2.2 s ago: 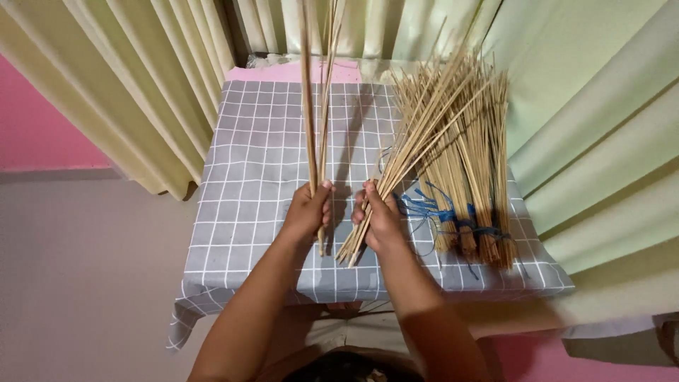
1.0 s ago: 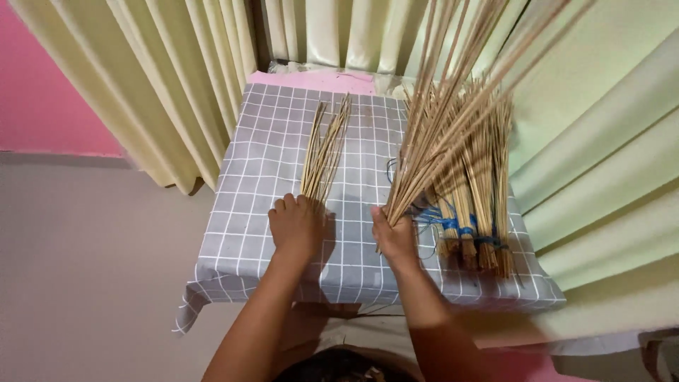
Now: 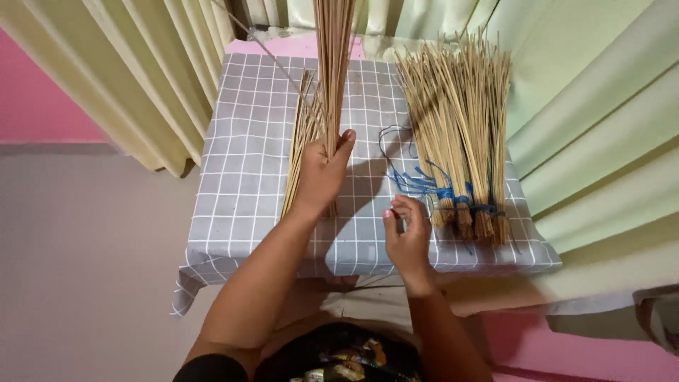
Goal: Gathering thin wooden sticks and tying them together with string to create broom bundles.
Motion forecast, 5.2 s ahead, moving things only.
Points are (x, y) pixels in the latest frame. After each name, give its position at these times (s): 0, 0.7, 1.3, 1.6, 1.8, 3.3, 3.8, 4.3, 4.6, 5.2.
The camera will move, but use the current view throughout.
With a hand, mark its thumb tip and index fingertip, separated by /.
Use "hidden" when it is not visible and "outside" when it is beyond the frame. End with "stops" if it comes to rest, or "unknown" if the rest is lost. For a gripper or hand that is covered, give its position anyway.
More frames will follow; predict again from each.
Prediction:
large bunch of thin wooden sticks: (333, 85) (187, 144) (222, 152) (312, 130) (256, 171) (200, 243) (218, 191) (274, 142) (229, 148) (170, 135)
length of blue string: (384, 151) (384, 151) (384, 151) (384, 151) (384, 151) (416, 110) (419, 97) (410, 109) (403, 98) (371, 110)
left hand: (355, 136)/(344, 168) (308, 210)/(312, 234) (304, 236)/(307, 258) (322, 269)/(312, 242) (344, 251)/(355, 240) (294, 240)/(286, 238) (309, 183)/(294, 179) (348, 151)/(355, 138) (291, 154)/(303, 139) (223, 120)/(230, 119)
right hand: (388, 212)/(398, 197) (335, 262)/(333, 253) (318, 295)/(316, 301) (350, 264)/(351, 279) (336, 271)/(356, 296) (430, 113)/(423, 105) (429, 104)/(413, 86) (450, 95)/(431, 88) (492, 75)/(483, 65) (479, 117)/(472, 113)

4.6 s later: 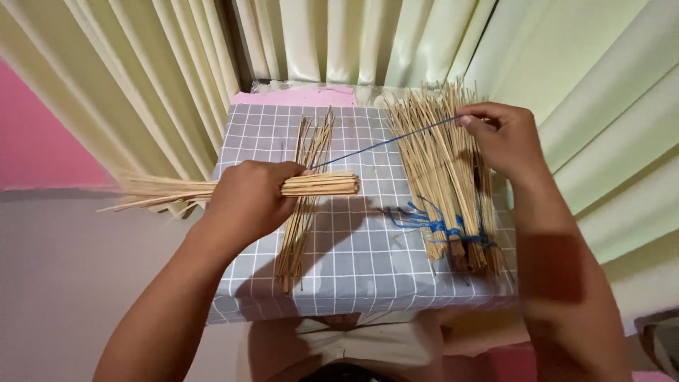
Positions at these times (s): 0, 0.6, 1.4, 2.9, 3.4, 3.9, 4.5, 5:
small bunch of thin wooden sticks: (302, 204) (302, 204) (302, 204) (302, 204) (302, 204) (302, 204) (300, 188) (299, 190)
large bunch of thin wooden sticks: (233, 189) (180, 179) (173, 170) (226, 198) (280, 197) (380, 224) (414, 182) (405, 178)
length of blue string: (387, 141) (362, 151) (376, 180) (356, 238) (378, 197) (382, 213) stops
left hand: (289, 192)/(300, 178) (228, 163)/(235, 162) (203, 159)/(215, 140) (382, 246)/(346, 219) (344, 272)/(332, 250) (358, 326)/(359, 315) (298, 220)/(292, 212) (295, 216)/(286, 208)
right hand: (467, 118)/(457, 110) (463, 153)/(456, 150) (434, 193)/(416, 151) (369, 234)/(369, 227) (417, 167)/(414, 157) (362, 245)/(353, 260) (397, 207)/(393, 215) (388, 211)/(383, 217)

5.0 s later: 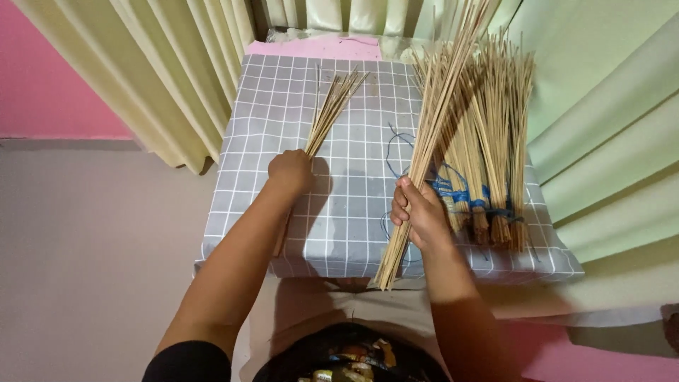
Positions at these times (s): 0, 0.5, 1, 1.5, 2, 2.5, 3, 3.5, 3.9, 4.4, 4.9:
small bunch of thin wooden sticks: (311, 151) (309, 146) (300, 143) (322, 102) (338, 80) hidden hidden hidden hidden hidden hidden
large bunch of thin wooden sticks: (426, 143) (427, 146) (426, 149) (405, 108) (387, 79) (368, 80) (347, 77) (341, 78) (353, 80) (286, 89) (330, 80)
left hand: (307, 178)/(299, 169) (301, 170)/(294, 165) (299, 166)/(290, 165) (336, 126)/(331, 140) (367, 145)/(356, 133) (380, 163)/(359, 141) (363, 148)/(360, 144) (359, 156)/(350, 153) (368, 170)/(349, 173) (354, 162)/(344, 162) (365, 162)/(350, 175)
right hand: (405, 178)/(399, 184) (404, 180)/(398, 186) (403, 184)/(398, 190) (382, 153)/(372, 164) (362, 145)/(354, 144) (352, 160)/(357, 143) (350, 170)/(366, 137) (332, 206)/(326, 180) (334, 208)/(322, 191) (331, 202)/(336, 201) (331, 204)/(334, 199)

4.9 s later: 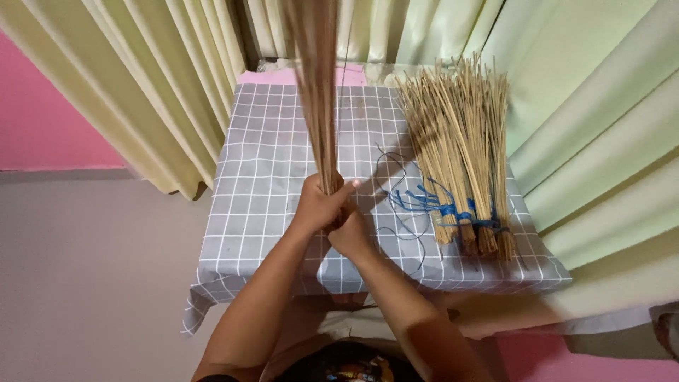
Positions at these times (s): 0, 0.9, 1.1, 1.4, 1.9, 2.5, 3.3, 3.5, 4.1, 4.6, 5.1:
large bunch of thin wooden sticks: (319, 106) (267, 114) (283, 111) (246, 112) (197, 141) (207, 134) (197, 146) (185, 176) (186, 177) (187, 175) (278, 136)
left hand: (355, 181)/(341, 194) (351, 187)/(336, 196) (351, 188)/(344, 196) (333, 175)/(329, 200) (345, 175)/(336, 197) (323, 180)/(321, 192) (333, 210)/(327, 205) (298, 199)/(297, 217) (298, 203)/(302, 221) (310, 215)/(303, 237) (306, 233)/(280, 208)
right hand: (324, 223)/(328, 218) (331, 230)/(331, 232) (328, 228)/(328, 233) (316, 226)/(324, 220) (371, 185)/(342, 185) (338, 211)/(332, 190) (332, 241)/(333, 237) (328, 253)/(327, 241) (330, 255)/(328, 238) (319, 275)/(325, 277) (327, 245)/(337, 252)

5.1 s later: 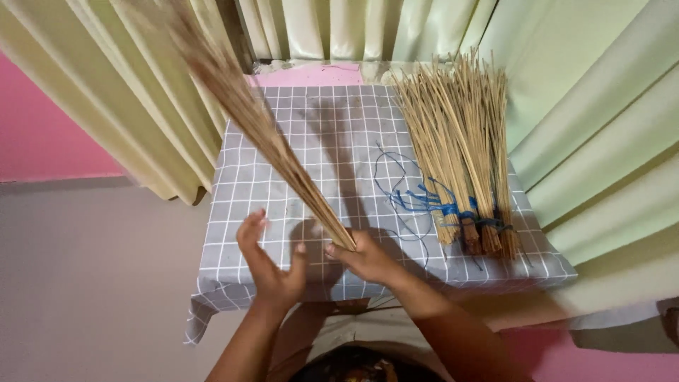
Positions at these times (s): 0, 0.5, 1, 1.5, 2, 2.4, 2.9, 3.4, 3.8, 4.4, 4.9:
large bunch of thin wooden sticks: (271, 143) (195, 224) (201, 244) (212, 244) (221, 232) (235, 225) (255, 219) (249, 226) (253, 226) (250, 228) (255, 230)
length of blue string: (392, 202) (392, 202) (392, 202) (389, 200) (367, 224) (371, 218) (375, 220) (358, 229) (371, 226) (358, 231) (368, 218)
left hand: (302, 241)/(275, 217) (321, 233)/(321, 235) (298, 221)/(296, 222) (305, 220)/(302, 221) (322, 210)/(317, 216) (351, 222)/(344, 221) (373, 219)/(354, 216) (358, 190)/(342, 200) (371, 207)/(355, 214) (359, 201)/(343, 207) (365, 216)/(352, 218)
right hand: (324, 251)/(335, 258) (337, 261)/(337, 256) (388, 171)/(402, 172) (398, 159)/(394, 152) (376, 242)/(369, 244) (366, 223)/(365, 219) (369, 209)/(368, 205) (360, 249)/(354, 233) (387, 214)/(391, 221) (358, 239)/(355, 246) (375, 208)/(377, 206)

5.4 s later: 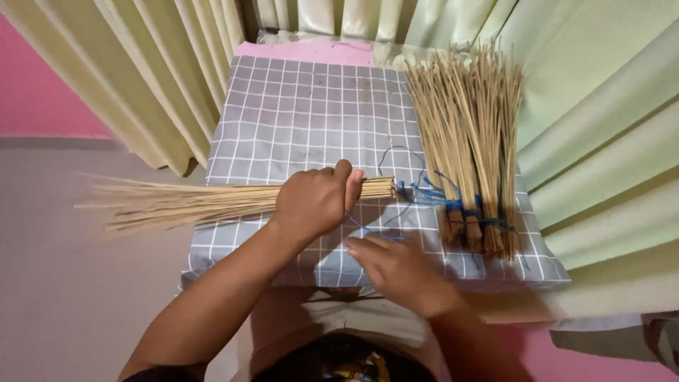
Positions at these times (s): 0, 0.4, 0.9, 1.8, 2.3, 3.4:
large bunch of thin wooden sticks: (244, 201) (275, 203) (249, 204) (235, 213) (266, 209) (242, 200)
length of blue string: (361, 220) (373, 213) (355, 214) (353, 212) (365, 207) (350, 196)
left hand: (356, 179)/(340, 184) (380, 212)/(361, 206) (365, 195)/(343, 192) (360, 181)/(337, 190) (377, 214)/(357, 198) (352, 190)/(335, 191)
right hand: (354, 249)/(343, 247) (383, 185)/(378, 183) (370, 230)/(358, 226) (372, 254)/(356, 244) (366, 205)/(362, 203) (384, 237)/(366, 233)

